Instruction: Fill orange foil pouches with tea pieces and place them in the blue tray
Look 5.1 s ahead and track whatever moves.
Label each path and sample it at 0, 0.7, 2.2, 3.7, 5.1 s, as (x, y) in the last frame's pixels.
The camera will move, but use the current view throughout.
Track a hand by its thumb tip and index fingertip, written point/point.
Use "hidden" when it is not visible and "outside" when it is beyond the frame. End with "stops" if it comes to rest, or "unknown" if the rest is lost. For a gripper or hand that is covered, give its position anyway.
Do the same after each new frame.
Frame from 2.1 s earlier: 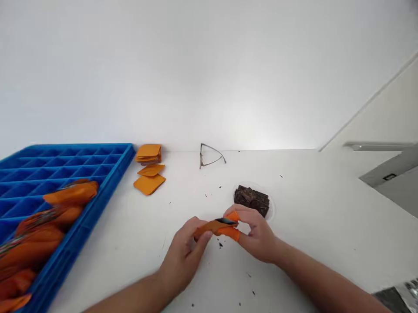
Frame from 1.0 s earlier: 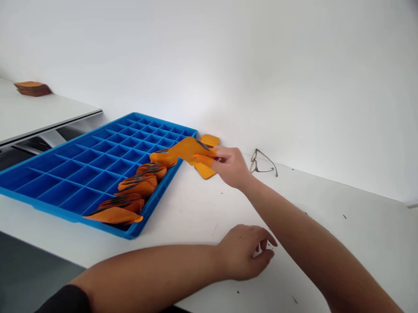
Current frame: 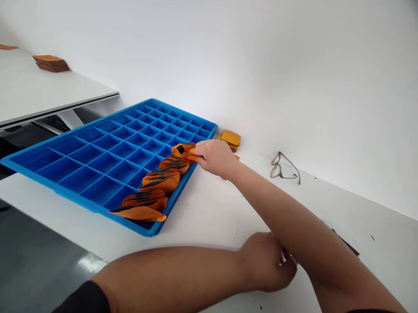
orange foil pouch: (182, 151) (183, 149) (177, 168) (188, 164) (175, 165)
left hand: (290, 266)/(284, 261) (297, 278)/(292, 275) (300, 289)/(301, 276) unknown
right hand: (199, 154)/(202, 161) (199, 158)/(205, 153) (195, 170)/(202, 173) (206, 162)/(213, 172) (184, 175)/(193, 170)

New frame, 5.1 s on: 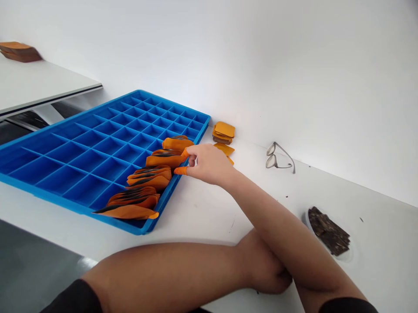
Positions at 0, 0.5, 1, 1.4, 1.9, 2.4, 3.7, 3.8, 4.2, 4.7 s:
orange foil pouch: (165, 160) (158, 161) (160, 161) (156, 160) (163, 160) stops
orange foil pouch: (224, 150) (224, 150) (224, 150) (224, 150) (224, 150) (224, 150) (223, 148) (224, 148) (246, 143) (250, 138)
right hand: (176, 171)/(186, 164) (172, 155)/(165, 158) (180, 155)/(171, 158) (174, 154)/(166, 161) (189, 145)/(188, 144) (230, 146)/(230, 151) (225, 156)/(223, 148) (229, 155)/(225, 148) (245, 145)/(240, 141) (254, 143)/(248, 141)

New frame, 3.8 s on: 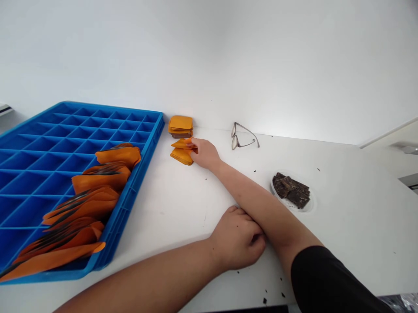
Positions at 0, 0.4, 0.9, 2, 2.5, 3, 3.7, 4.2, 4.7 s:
orange foil pouch: (182, 144) (200, 134) (195, 129) (336, 173) (302, 187) (267, 192) (256, 182) (260, 199) (259, 197)
left hand: (259, 237)/(259, 243) (260, 237)/(259, 244) (262, 240)/(264, 248) (256, 209)/(253, 207) (256, 209)/(252, 210) (252, 199)/(249, 196) (248, 192)/(240, 184) (264, 218)/(251, 189) (259, 220)/(246, 183)
right hand: (191, 150)/(185, 144) (201, 135)/(196, 133) (204, 132)/(198, 131) (318, 179)/(319, 186) (298, 187)/(296, 191) (274, 194)/(266, 184) (263, 192)/(259, 193) (263, 204)/(270, 205) (271, 193)/(262, 193)

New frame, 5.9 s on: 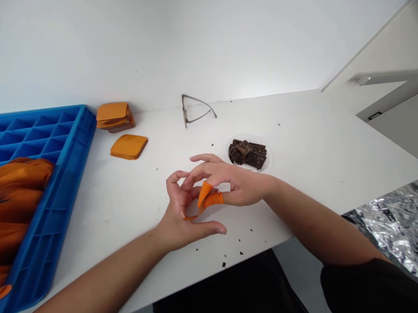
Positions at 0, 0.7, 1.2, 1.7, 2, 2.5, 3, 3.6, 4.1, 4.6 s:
orange foil pouch: (197, 209) (193, 209) (188, 205) (177, 203) (178, 204) (179, 206) (189, 207) (191, 196) (197, 200) (197, 200)
left hand: (223, 230)/(194, 176) (201, 241)/(194, 169) unknown
right hand: (207, 202)/(202, 207) (197, 206)/(195, 201) (197, 192)/(191, 195) (193, 194)/(181, 200) (195, 193)/(184, 202) (196, 191)/(193, 201) (200, 194)/(196, 203) (202, 188)/(198, 192) (218, 188)/(214, 205) (211, 193)/(194, 201)

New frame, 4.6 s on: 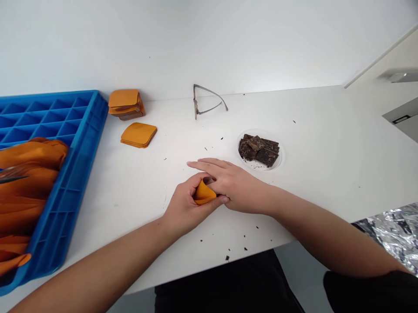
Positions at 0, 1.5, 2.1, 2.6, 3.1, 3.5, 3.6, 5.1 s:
orange foil pouch: (204, 192) (203, 191) (205, 191) (200, 195) (203, 201) (205, 201) (205, 201) (196, 201)
left hand: (225, 199)/(216, 184) (213, 194)/(202, 170) (217, 198)/(217, 181) (222, 197)/(211, 201) (218, 201)/(204, 203) (228, 209)/(212, 206) (229, 209)/(214, 205) (212, 202)/(201, 194)
right hand: (218, 187)/(201, 193) (217, 182)/(206, 189) (222, 181)/(211, 199) (219, 190)/(210, 210) (226, 184)/(214, 203) (220, 198)/(210, 214) (219, 198)/(206, 213) (231, 190)/(201, 212)

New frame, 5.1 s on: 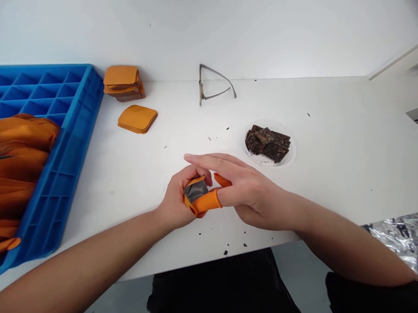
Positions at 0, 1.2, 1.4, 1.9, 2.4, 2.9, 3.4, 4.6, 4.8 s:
orange foil pouch: (196, 195) (197, 187) (200, 188) (202, 191) stops
flat dark tea piece: (263, 137) (263, 137) (263, 137) (263, 137) (263, 137) (264, 136) (264, 146) (279, 157) (279, 153)
left hand: (213, 196)/(203, 187) (217, 190)/(206, 191) (223, 186)/(208, 189) (225, 189)/(213, 188) (226, 189)/(212, 190) (226, 189)/(213, 189) (226, 187)/(216, 188) stops
right hand: (236, 186)/(202, 208) (233, 178)/(214, 191) (252, 164)/(230, 178) (276, 121)/(273, 114) (265, 139)/(266, 126) (267, 139)/(269, 129) (266, 149)/(268, 147) (278, 163)/(281, 160) (288, 154)/(285, 154)

